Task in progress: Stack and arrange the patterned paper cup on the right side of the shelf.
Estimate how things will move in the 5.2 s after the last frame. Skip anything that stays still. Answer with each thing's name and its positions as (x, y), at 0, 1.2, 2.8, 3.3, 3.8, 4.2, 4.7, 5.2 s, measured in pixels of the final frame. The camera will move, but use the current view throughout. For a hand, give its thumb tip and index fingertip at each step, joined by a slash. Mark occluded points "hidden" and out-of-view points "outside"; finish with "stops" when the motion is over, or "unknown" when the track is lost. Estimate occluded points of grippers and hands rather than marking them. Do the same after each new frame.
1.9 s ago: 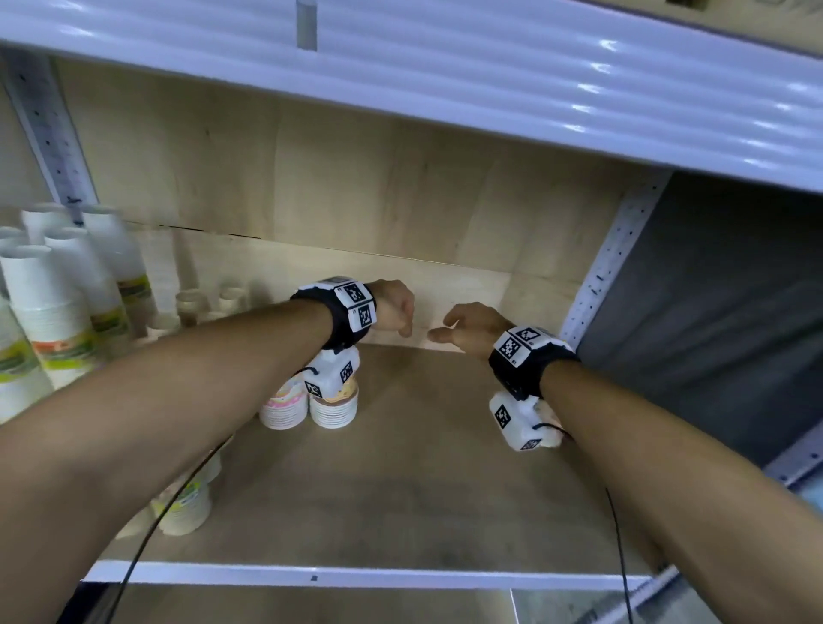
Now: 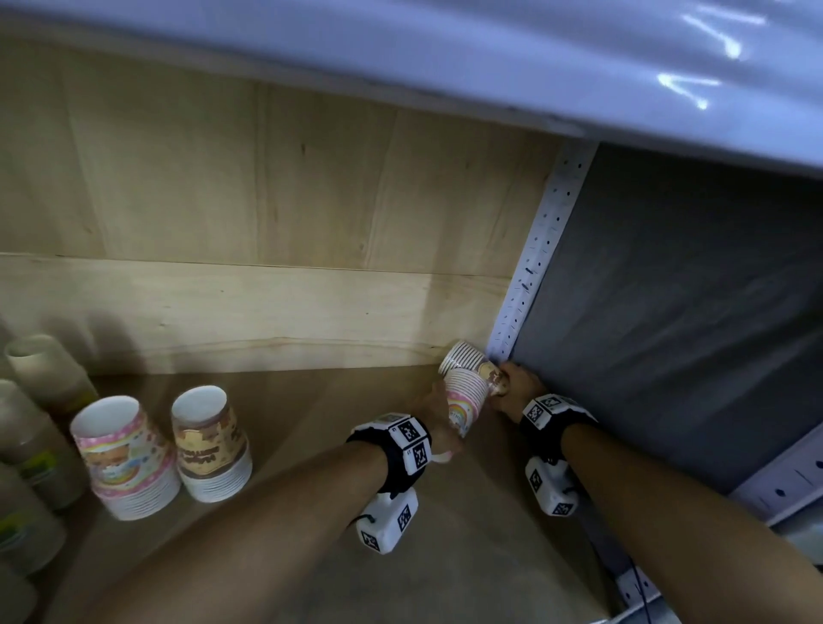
pink patterned paper cup stack: (463, 399) (406, 444) (404, 368) (398, 364) (398, 366) (387, 398) stops
brown patterned paper cup stack: (473, 367) (461, 426) (437, 366) (434, 362) stops
pink patterned paper cup stack: (126, 458) (126, 458) (126, 458) (126, 458) (126, 458) (126, 458) (126, 458) (111, 495)
brown patterned paper cup stack: (211, 444) (211, 444) (211, 444) (211, 444) (211, 444) (211, 444) (211, 444) (186, 493)
left hand: (451, 441)/(437, 413) (413, 383)/(412, 345) (401, 337)/(401, 320) (399, 335)/(398, 325) (402, 337)/(398, 312) (380, 328)/(376, 295) (199, 353)/(196, 322) (136, 427)/(135, 389)
right hand: (487, 398)/(498, 371) (452, 397)/(449, 373) (431, 337)/(428, 316) (418, 332)/(416, 330) (421, 335)/(418, 324) (406, 311)/(416, 305) (257, 332)/(276, 317) (160, 428)/(193, 387)

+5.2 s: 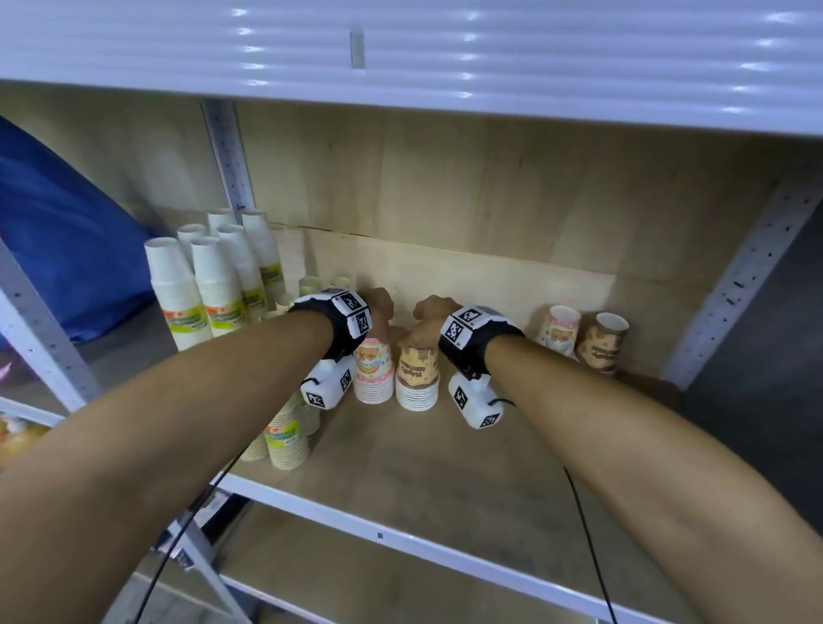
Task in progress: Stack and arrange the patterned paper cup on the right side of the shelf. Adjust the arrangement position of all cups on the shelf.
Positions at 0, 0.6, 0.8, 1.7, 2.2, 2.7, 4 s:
pink patterned paper cup stack: (373, 369) (382, 368) (407, 360) (549, 371) (558, 375) (558, 377) hidden
brown patterned paper cup stack: (417, 374) (425, 375) (452, 372) (613, 385) (610, 385) (609, 386) hidden
left hand: (385, 339)/(385, 318) (402, 334)/(402, 313) (430, 330)/(428, 307) (580, 345)/(568, 326) (588, 352)/(576, 335) (592, 357)/(581, 343) (297, 311)/(307, 298)
right hand: (400, 341)/(417, 325) (412, 357)/(427, 344) (440, 347)/(450, 339) (602, 361)/(603, 351) (601, 363)/(591, 349) (604, 351)/(596, 340) (308, 316)/(319, 303)

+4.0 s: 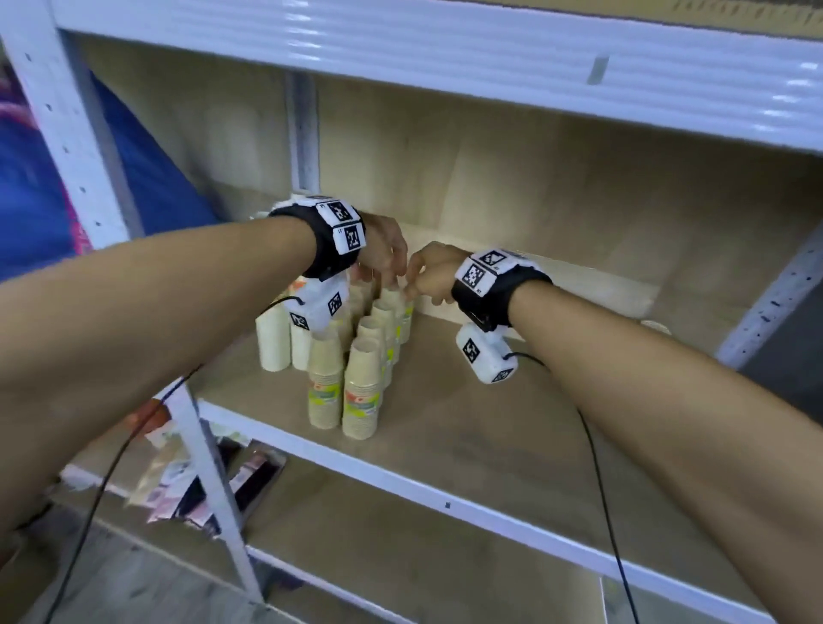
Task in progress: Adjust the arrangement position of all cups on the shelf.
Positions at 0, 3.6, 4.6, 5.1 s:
tan paper cup stack with label: (325, 382) (482, 305) (486, 297) (489, 293)
tan paper cup stack with label: (363, 390) (506, 308) (509, 303) (511, 301)
tan paper cup stack with label: (341, 332) (341, 332) (341, 332) (334, 358)
tan paper cup stack with label: (373, 347) (373, 347) (373, 347) (367, 367)
left hand: (389, 291)/(395, 280) (498, 269)/(496, 268) (384, 267)/(381, 262) (343, 313)/(338, 304)
right hand: (402, 296)/(408, 286) (516, 278)/(512, 275) (398, 282)/(406, 273) (364, 321)/(372, 312)

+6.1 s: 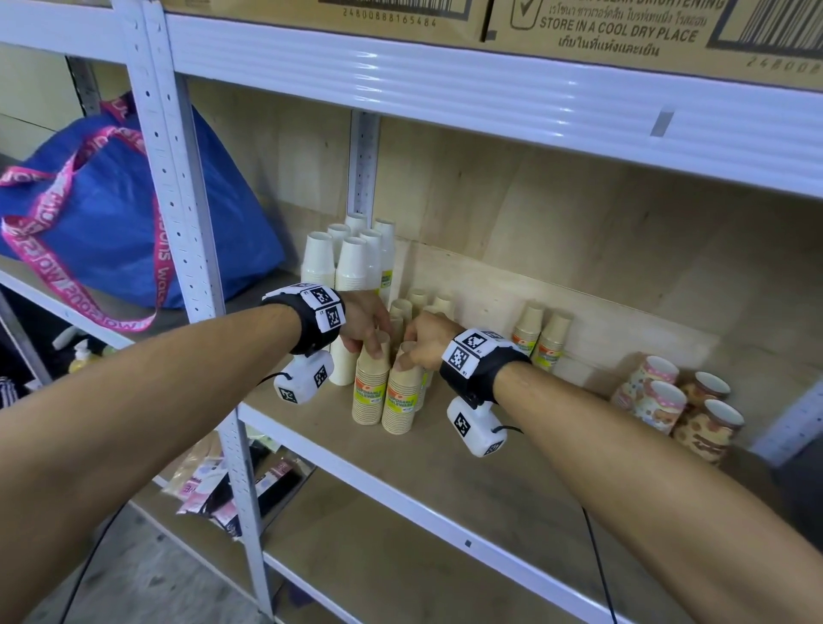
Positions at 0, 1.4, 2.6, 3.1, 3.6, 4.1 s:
tan paper cup stack with label: (369, 383) (510, 354) (517, 357) (515, 366) stops
tan paper cup stack with label: (401, 392) (573, 375) (579, 345) (578, 334) stops
left hand: (382, 359)/(390, 339) (525, 331)/(526, 318) (536, 334)/(534, 322) (544, 317)/(545, 291) (472, 282)/(473, 265) (405, 316)/(410, 297)
right hand: (396, 366)/(412, 349) (577, 359)/(587, 355) (586, 333)/(588, 319) (572, 309)/(587, 296) (499, 293)/(502, 275) (413, 320)/(426, 313)

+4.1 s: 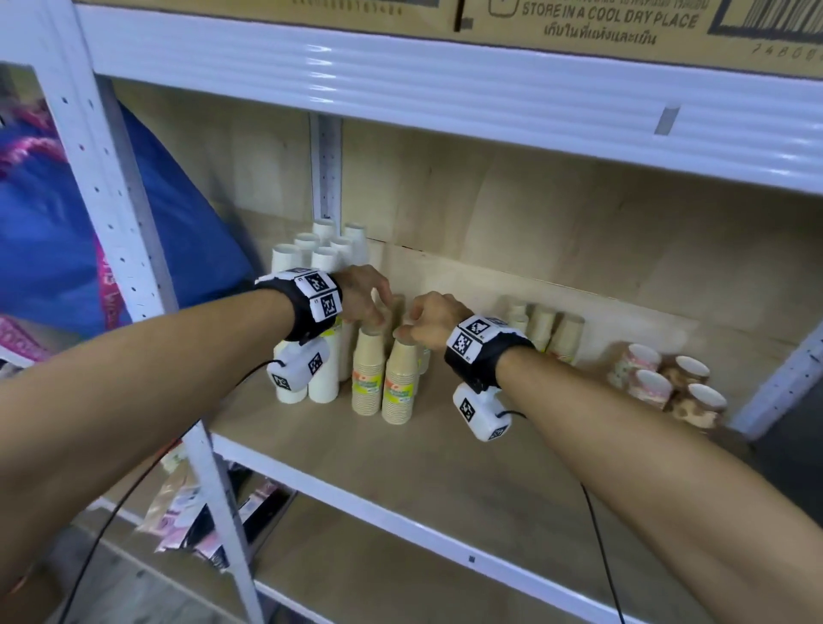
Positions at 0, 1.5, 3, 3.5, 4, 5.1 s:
tan paper cup stack with label: (368, 373) (414, 375) (550, 352) (550, 355) (545, 335) (545, 335)
tan paper cup stack with label: (400, 382) (450, 384) (589, 351) (597, 349) (578, 345) (578, 345)
left hand: (386, 327)/(390, 307) (430, 345)/(432, 332) (557, 326)/(560, 326) (556, 331)/(557, 328) (550, 308)/(550, 293) (397, 309)/(397, 297)
right hand: (396, 332)/(408, 323) (454, 351)/(468, 343) (576, 335)/(576, 338) (571, 330)/(571, 335) (558, 317)/(568, 314) (400, 313)/(406, 314)

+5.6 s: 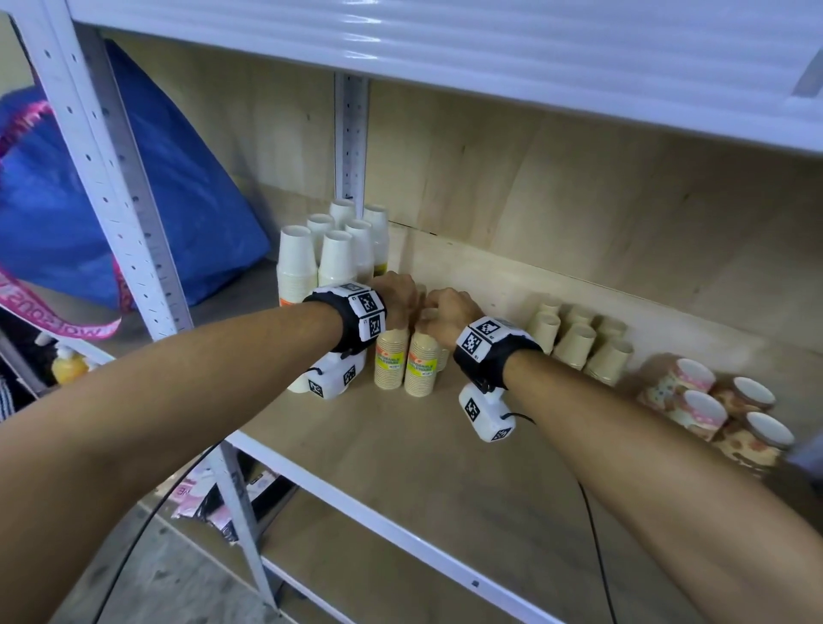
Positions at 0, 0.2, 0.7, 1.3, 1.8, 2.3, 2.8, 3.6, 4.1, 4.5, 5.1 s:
tan paper cup stack with label: (390, 356) (393, 358) (445, 365) (521, 382) (531, 384) (531, 379) (531, 379) hidden hidden hidden hidden
tan paper cup stack with label: (420, 362) (426, 363) (479, 378) (557, 395) (563, 396) (554, 405) stops
tan paper cup stack with label: (415, 294) (415, 294) (415, 294) (415, 294) (415, 294) (415, 294) (415, 294) (409, 336) (408, 337) (410, 349) (477, 401)
tan paper cup stack with label: (452, 293) (452, 293) (452, 293) (452, 293) (452, 293) (452, 293) (452, 293) (436, 337) (435, 339) (445, 358) (524, 415)
left hand: (408, 307)/(410, 299) (412, 314)/(414, 298) (462, 329)/(460, 318) (545, 351)/(544, 330) (555, 358)/(552, 339) (561, 351)/(556, 336) (504, 278)/(503, 257) (423, 302)/(424, 280) (410, 304)/(423, 292) (422, 307)/(432, 304) (507, 358)/(521, 342)
right hand: (416, 319)/(420, 317) (424, 328)/(428, 320) (481, 336)/(488, 322) (561, 355)/(561, 350) (569, 359)/(563, 353) (567, 349)/(575, 346) (518, 292)/(537, 279) (429, 306)/(445, 272) (438, 314)/(438, 301) (457, 326)/(454, 316) (546, 374)/(537, 352)

